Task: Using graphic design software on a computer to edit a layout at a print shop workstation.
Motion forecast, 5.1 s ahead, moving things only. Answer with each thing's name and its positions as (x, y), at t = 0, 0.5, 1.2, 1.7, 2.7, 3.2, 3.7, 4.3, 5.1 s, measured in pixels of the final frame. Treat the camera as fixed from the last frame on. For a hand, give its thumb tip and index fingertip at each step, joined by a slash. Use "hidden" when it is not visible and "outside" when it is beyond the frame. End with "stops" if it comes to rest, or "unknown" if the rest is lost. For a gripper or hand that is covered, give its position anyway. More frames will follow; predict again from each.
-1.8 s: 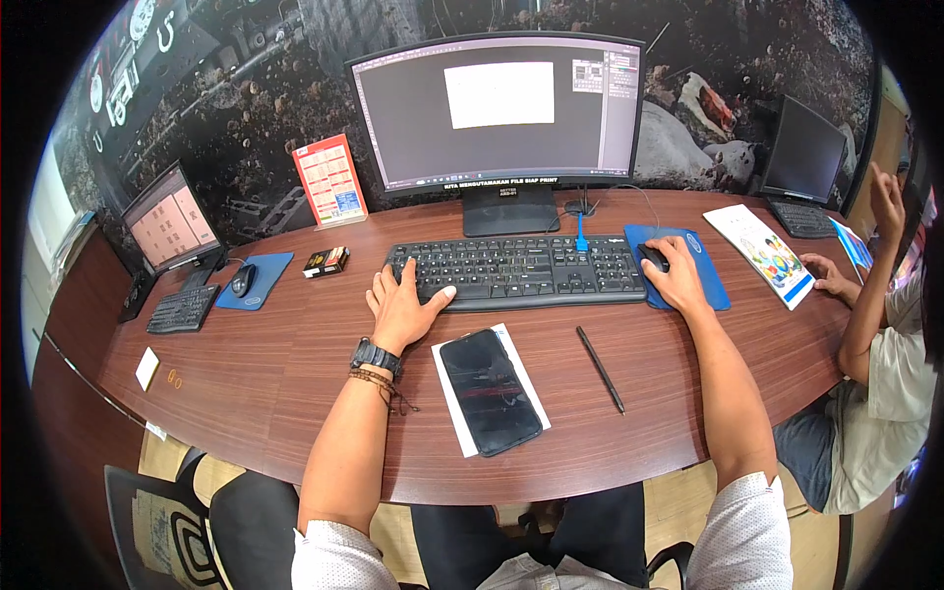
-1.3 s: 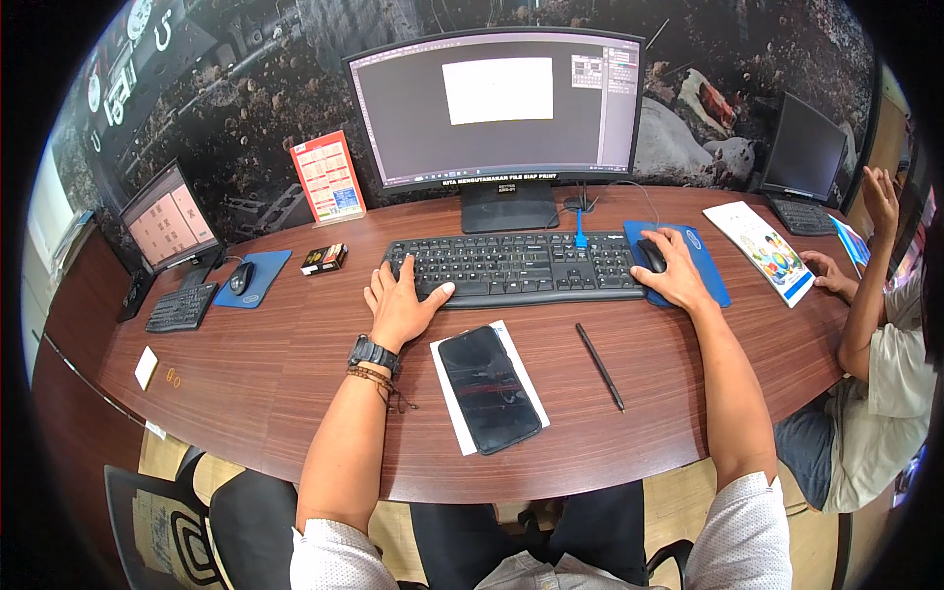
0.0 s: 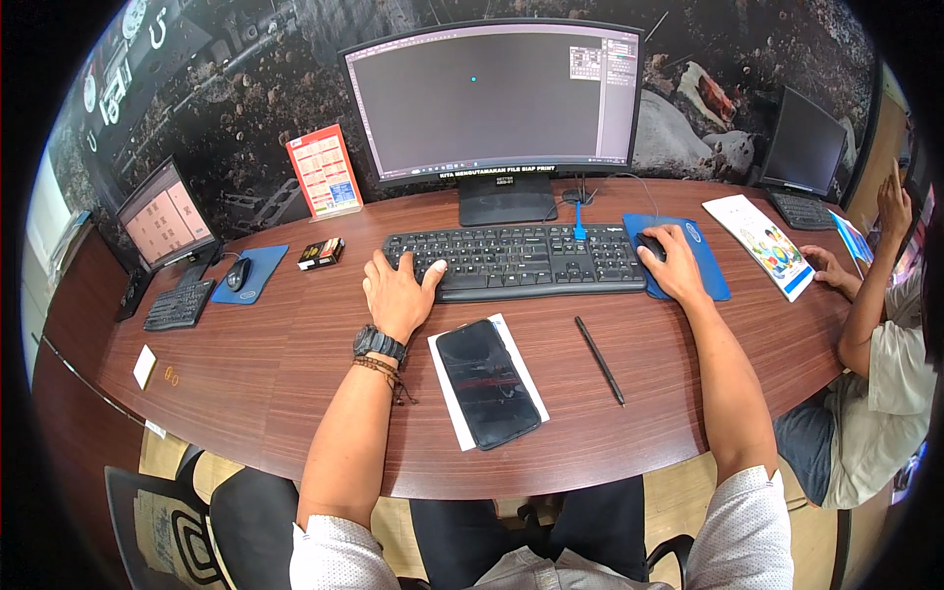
left hand: (440, 265)/(407, 255) (440, 265)/(407, 255) (440, 270)/(407, 259) (405, 275)/(404, 255) (400, 281)/(404, 253) (437, 278)/(393, 245) (443, 285)/(394, 249) stops

